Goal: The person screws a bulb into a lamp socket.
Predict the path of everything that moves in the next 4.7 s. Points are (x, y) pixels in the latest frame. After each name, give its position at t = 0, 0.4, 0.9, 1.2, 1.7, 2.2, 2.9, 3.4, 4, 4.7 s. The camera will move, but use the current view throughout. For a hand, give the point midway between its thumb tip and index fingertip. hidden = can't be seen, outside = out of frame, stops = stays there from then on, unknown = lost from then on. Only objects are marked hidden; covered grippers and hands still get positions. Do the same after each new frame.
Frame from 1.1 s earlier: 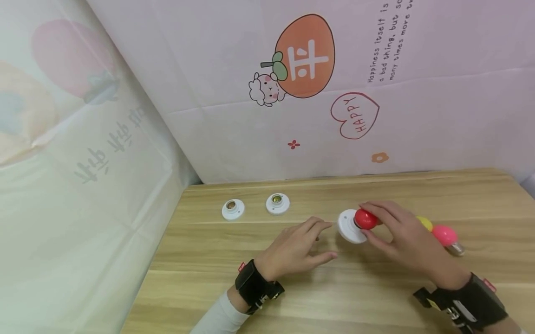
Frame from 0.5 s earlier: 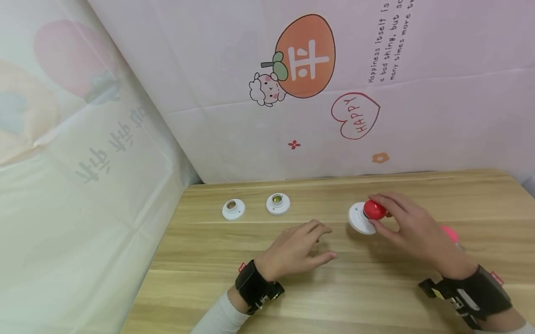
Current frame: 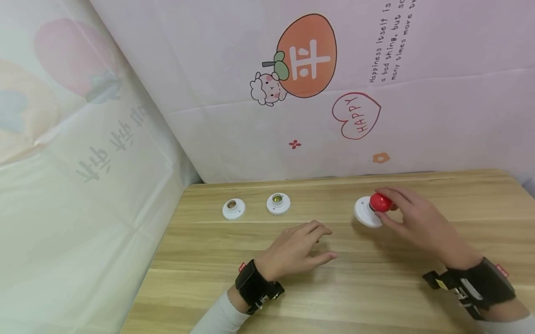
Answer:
white lamp socket with red bulb: (373, 209) (376, 205) (378, 201) (382, 198) (386, 196) (393, 194) (398, 194) stops
left hand: (339, 245) (338, 244) (338, 245) (338, 245) (338, 246) (337, 245) (337, 245) (337, 245) (338, 246) (328, 232)
right hand: (384, 205) (386, 202) (389, 197) (391, 194) (395, 191) (400, 186) (406, 187) (406, 187) (404, 186) (411, 196)

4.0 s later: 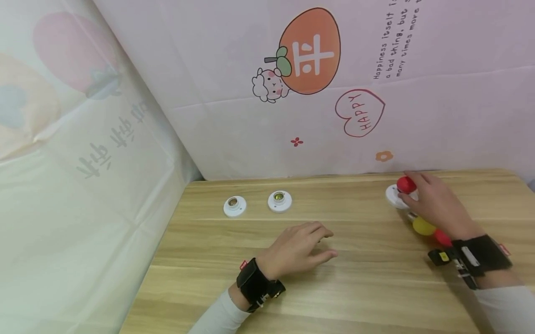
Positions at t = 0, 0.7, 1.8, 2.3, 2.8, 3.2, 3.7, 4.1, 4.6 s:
left hand: (339, 245) (330, 231) (298, 196) (290, 193) (288, 195) (287, 197) (288, 202) stops
right hand: (407, 185) (414, 195) (408, 213) (407, 216) (410, 219) stops

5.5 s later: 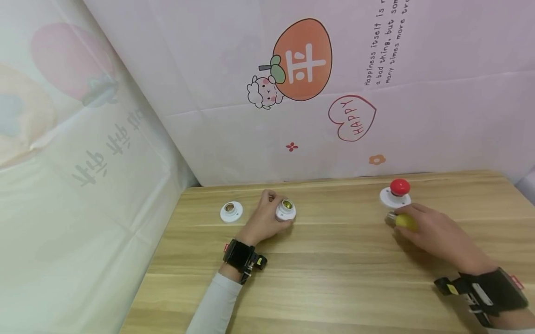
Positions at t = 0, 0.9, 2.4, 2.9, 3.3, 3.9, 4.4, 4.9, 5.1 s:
white lamp socket: (286, 210) (288, 213) (297, 215) (298, 217) (301, 220) (304, 222) (309, 224) (312, 226) (314, 227)
yellow light bulb: (404, 221) (398, 219) (387, 217) (379, 220) (374, 219) (366, 218) (361, 218) (354, 222) (353, 224)
left hand: (295, 211) (299, 214) (308, 218) (310, 219) (313, 221) (317, 224) (320, 225) (325, 229) (327, 230)
right hand: (402, 220) (398, 219) (387, 219) (378, 221) (374, 220) (366, 219) (361, 220) (353, 223) (351, 224)

